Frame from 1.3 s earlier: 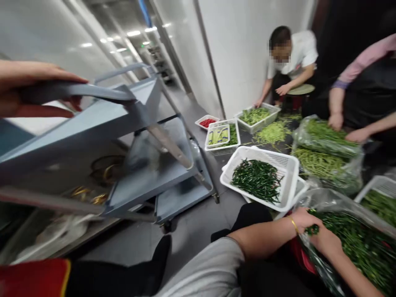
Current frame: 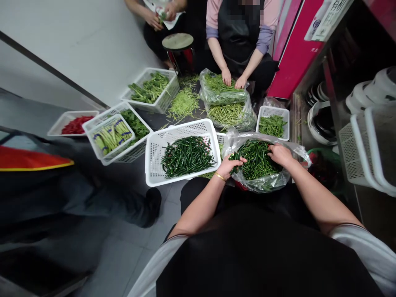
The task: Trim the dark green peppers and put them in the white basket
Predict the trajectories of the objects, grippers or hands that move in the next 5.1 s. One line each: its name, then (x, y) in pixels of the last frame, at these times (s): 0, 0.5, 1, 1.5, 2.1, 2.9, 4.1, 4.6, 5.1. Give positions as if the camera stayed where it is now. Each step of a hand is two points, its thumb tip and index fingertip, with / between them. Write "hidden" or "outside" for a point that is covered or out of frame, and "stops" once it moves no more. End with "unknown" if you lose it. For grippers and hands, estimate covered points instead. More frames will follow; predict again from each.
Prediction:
bunch of dark green peppers: (236, 158) (245, 156) (251, 170) (199, 143) hidden hidden hidden hidden hidden
bunch of dark green peppers: hidden hidden hidden hidden (244, 173) (238, 170) (240, 153) (239, 154) (244, 157)
left hand: (244, 164)/(245, 161) (256, 164)/(253, 159) (257, 176)/(254, 170) (209, 142)/(201, 133) (250, 166)/(247, 172) (246, 164)/(245, 168) (251, 153)/(248, 154) (248, 157)/(248, 158) (254, 157)/(252, 161)
right hand: (269, 154)/(269, 151) (265, 153)/(266, 154) (258, 165)/(261, 168) (258, 157)/(264, 158) (258, 177)/(263, 178) (258, 167)/(263, 169) (255, 146)/(258, 149) (247, 151)/(249, 149) (251, 153)/(254, 157)

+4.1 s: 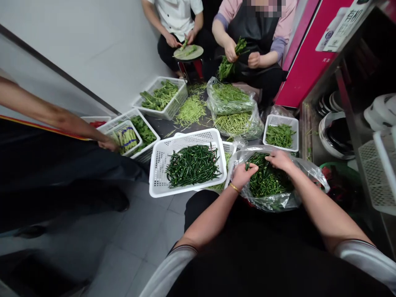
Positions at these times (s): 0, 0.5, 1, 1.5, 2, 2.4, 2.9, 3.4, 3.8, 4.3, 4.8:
bunch of dark green peppers: (247, 167) (247, 169) (253, 173) (244, 179) (255, 177) (245, 176) (242, 177) (244, 172) (254, 176) (243, 175) (251, 177)
left hand: (260, 168)/(256, 169) (257, 173)/(257, 174) (264, 174)/(261, 177) (253, 173)/(252, 178) (268, 183)/(259, 182) (251, 168)/(252, 170) (251, 167)/(247, 171) (254, 168)/(251, 169) (266, 186)/(259, 182) (250, 170)/(249, 172) (264, 174)/(254, 177)
right hand: (263, 158)/(267, 162) (255, 164)/(256, 162) (260, 169)/(263, 173) (270, 178)/(270, 174) (265, 171)/(266, 176) (263, 179)/(261, 180) (272, 175)/(268, 173) (266, 180)/(264, 180) (262, 173)/(261, 183) (267, 157)/(268, 154) (261, 175)/(263, 182)

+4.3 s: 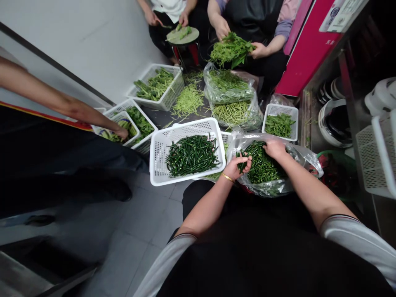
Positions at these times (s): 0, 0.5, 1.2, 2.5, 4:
bunch of dark green peppers: (242, 162) (249, 164) (248, 164) (248, 171) (251, 163)
left hand: (248, 157)/(247, 159) (262, 161)/(253, 165) (254, 161)/(252, 164) (258, 167)/(256, 167) (262, 167)/(258, 167)
right hand: (266, 146)/(267, 143) (260, 162)/(261, 169) (269, 150)/(276, 154) (259, 152)/(265, 154) (257, 163)/(263, 170)

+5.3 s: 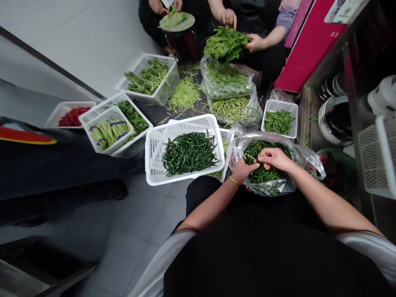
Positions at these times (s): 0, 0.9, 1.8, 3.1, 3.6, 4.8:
bunch of dark green peppers: (249, 160) (249, 167) (246, 168) (249, 165) (243, 161) (240, 163)
left hand: (261, 165)/(256, 164) (262, 167)/(258, 166) (256, 165)/(253, 165) (261, 167)/(257, 164) (255, 162)/(251, 159) (249, 164)/(245, 158)
right hand: (257, 159)/(260, 161) (260, 165)/(260, 170) (263, 162)/(263, 164) (259, 160)/(263, 163) (254, 163)/(252, 159) (267, 168)/(266, 169)

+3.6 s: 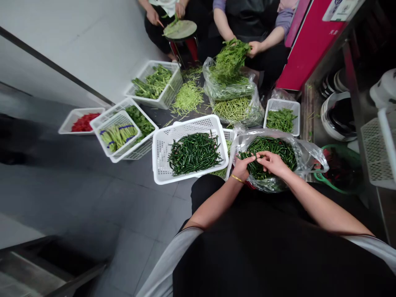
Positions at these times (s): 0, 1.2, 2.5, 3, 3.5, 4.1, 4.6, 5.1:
bunch of dark green peppers: (246, 158) (243, 159) (249, 159) (248, 160) (245, 157) (250, 161) (247, 172) (194, 154)
left hand: (257, 157)/(254, 155) (252, 159)/(248, 154) (261, 159)/(254, 156) (258, 158)/(252, 154) (258, 157)/(251, 154) (261, 162)/(256, 155) (260, 179)/(252, 169) (206, 146)/(202, 142)
right hand: (256, 159)/(255, 156) (270, 164)/(269, 165) (261, 165)/(263, 163) (262, 168)/(265, 172) (260, 149)/(265, 153) (257, 170)/(262, 176) (256, 181)/(259, 185) (263, 161)/(262, 150)

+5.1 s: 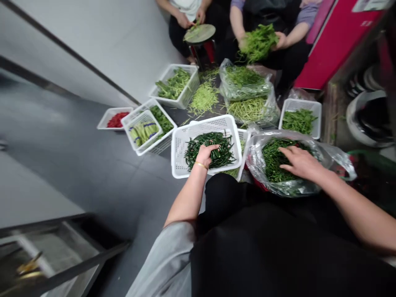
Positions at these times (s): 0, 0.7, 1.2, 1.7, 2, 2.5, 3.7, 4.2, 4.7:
clear plastic bag of dark green peppers: (287, 162) (287, 165) (283, 159) (289, 162) (298, 165) (292, 162) (288, 166) stops
bunch of dark green peppers: hidden hidden hidden hidden hidden hidden (287, 157) (285, 159) (287, 168)
left hand: (221, 145)/(217, 141) (258, 151)/(252, 148) (257, 142)/(256, 145) (260, 145)/(259, 147) (269, 148)/(267, 149) (267, 145)/(263, 148) (293, 151)/(291, 155) (290, 154)/(288, 153) (292, 166)/(286, 170)
right hand: (278, 163)/(277, 151) (326, 160)/(325, 161) (336, 139)/(329, 139) (354, 150)/(346, 152) (341, 168)/(339, 152) (280, 162)/(279, 153) (290, 161)/(290, 161) (288, 156)/(289, 160) (288, 159)/(291, 165)

